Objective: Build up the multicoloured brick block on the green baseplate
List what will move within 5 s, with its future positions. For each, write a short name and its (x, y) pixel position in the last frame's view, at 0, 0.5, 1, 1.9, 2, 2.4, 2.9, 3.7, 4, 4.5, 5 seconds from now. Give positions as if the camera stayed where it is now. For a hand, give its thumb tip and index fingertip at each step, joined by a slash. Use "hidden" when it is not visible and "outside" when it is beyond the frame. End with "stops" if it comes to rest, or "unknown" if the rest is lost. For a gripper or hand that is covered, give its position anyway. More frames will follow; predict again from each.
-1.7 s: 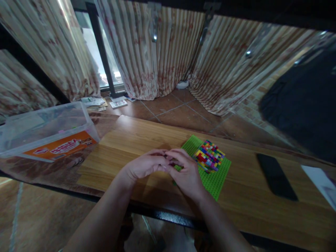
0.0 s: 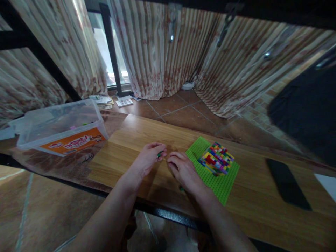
handful of small bricks: (160, 154) (162, 154) (164, 150) (170, 158) (166, 156) (164, 153) (166, 153) (172, 157) (173, 156) (179, 159) (182, 161)
small green brick: (181, 188) (181, 188) (181, 188) (181, 188) (181, 188) (201, 174) (228, 157) (226, 148) (227, 147) hidden hidden
left hand: (169, 146)/(165, 148) (169, 144)/(168, 148) (165, 143)/(168, 145) (172, 151)/(175, 150) (169, 150)/(172, 148) (168, 148)/(170, 145) (170, 143)/(173, 145) (180, 148)/(180, 148) (182, 148)/(181, 149) (189, 152)/(187, 151) (193, 153)/(191, 154)
right hand: (169, 163)/(165, 165) (173, 157)/(169, 156) (181, 158)/(177, 159) (186, 162)/(182, 162) (183, 175)/(180, 174) (182, 188)/(180, 191) (229, 161)/(224, 156) (224, 150)/(221, 148) (225, 150)/(225, 148) (224, 150)/(224, 148) (206, 156)/(201, 153)

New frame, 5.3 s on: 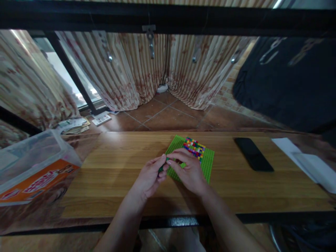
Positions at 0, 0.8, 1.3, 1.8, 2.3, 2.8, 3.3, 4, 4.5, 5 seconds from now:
handful of small bricks: (161, 169) (155, 165) (153, 165) (154, 165) (156, 167) (158, 166) (160, 170) (157, 168) (155, 167) (162, 182)
small green brick: (167, 159) (201, 142) (198, 144) (197, 144) hidden hidden hidden hidden hidden hidden
small green brick: hidden hidden hidden hidden hidden (161, 158) (167, 160) (201, 141) (200, 143) (199, 143)
small pink brick: hidden hidden hidden hidden hidden hidden hidden (154, 176) (165, 198) (165, 198)
left hand: (169, 156)/(167, 164) (158, 159)/(161, 153) (157, 156)/(158, 154) (159, 155)/(158, 159) (164, 156)/(163, 158) (162, 159)/(165, 156) (169, 161)/(168, 161) (162, 162)/(164, 157) (161, 161)/(161, 158) (175, 195)/(174, 195)
right hand: (169, 161)/(165, 159) (204, 143)/(202, 144) (200, 146)/(199, 146) (197, 146)/(198, 145) (195, 146)/(198, 147) (194, 146)/(192, 147) (170, 161)/(165, 159) (203, 142)/(202, 142) (201, 143)/(200, 144) (199, 144)/(198, 143)

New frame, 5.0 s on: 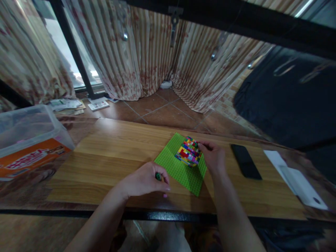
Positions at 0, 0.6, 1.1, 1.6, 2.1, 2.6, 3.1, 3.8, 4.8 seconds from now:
handful of small bricks: (159, 176) (160, 185) (163, 187) (156, 161) (154, 159) (151, 160) (153, 162) (153, 162) (156, 163)
small pink brick: (165, 195) (168, 194) (170, 192) (170, 161) (172, 158) (202, 143) (198, 145) (197, 144) hidden
left hand: (171, 190)/(169, 190) (167, 196)/(163, 192) (166, 193)/(167, 195) (171, 163)/(169, 165) (172, 161)/(168, 162) (154, 153)/(157, 149) (159, 152)/(160, 152) (160, 151)/(161, 154) (160, 153)/(166, 154)
right hand: (198, 144)/(197, 143) (195, 144)/(195, 143) (195, 144)/(195, 143) (204, 142)/(202, 142) (172, 160)/(167, 159) (202, 144)/(201, 144) (198, 145)/(197, 146) (198, 145)/(197, 147) (194, 147)/(192, 146)

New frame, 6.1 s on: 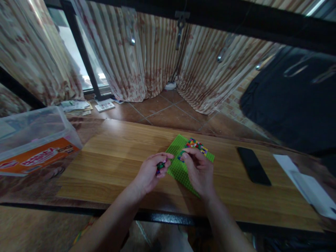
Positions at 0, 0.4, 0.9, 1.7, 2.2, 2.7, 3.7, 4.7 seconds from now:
small green brick: (182, 153) (210, 143) (204, 147) (203, 147) hidden hidden hidden hidden
small red brick: hidden hidden hidden hidden hidden hidden (186, 151) (205, 145)
left hand: (169, 159)/(172, 158) (167, 159)/(170, 157) (166, 158)/(169, 157) (166, 159)/(169, 158) (165, 158)/(169, 158) (161, 150)/(170, 153) (165, 154)/(173, 157) (164, 154)/(169, 156)
right hand: (184, 155)/(182, 153) (212, 145)/(210, 140) (205, 147)/(204, 146) (203, 147)/(203, 147) (202, 148)/(204, 147) (204, 148)/(202, 146) (189, 153)/(186, 151) (207, 146)/(205, 145)

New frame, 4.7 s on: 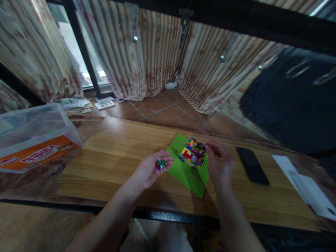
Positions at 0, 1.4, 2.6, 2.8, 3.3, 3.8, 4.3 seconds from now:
left hand: (165, 153)/(169, 155) (165, 153)/(169, 155) (163, 150)/(167, 154) (164, 150)/(167, 155) (166, 152)/(168, 155) (170, 158)/(170, 160) (172, 159)/(171, 157)
right hand: (207, 146)/(206, 145) (195, 147)/(198, 144) (167, 164)/(163, 161) (167, 164)/(162, 159) (167, 164)/(161, 163) (171, 160)/(167, 160) (172, 159)/(168, 157)

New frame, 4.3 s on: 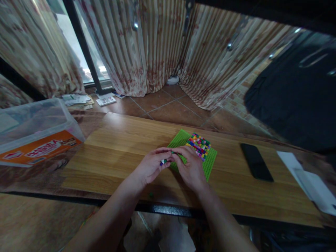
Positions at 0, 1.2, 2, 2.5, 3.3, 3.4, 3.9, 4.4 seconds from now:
handful of small bricks: (164, 162) (162, 162) (161, 161) (161, 155) (162, 159) (162, 160) (163, 163) (162, 155)
small green brick: (173, 152) (197, 141) hidden hidden hidden hidden hidden hidden
small white brick: hidden hidden hidden hidden (173, 153) (173, 153) (177, 154) (208, 142)
left hand: (174, 154)/(173, 152) (173, 153)/(172, 153) (171, 152)/(171, 152) (158, 138)/(169, 144) (176, 149)/(171, 158) (176, 150)/(171, 158) (177, 153)/(173, 158) (171, 148)/(169, 152)
right hand: (174, 154)/(170, 153) (199, 141)/(198, 141) unknown

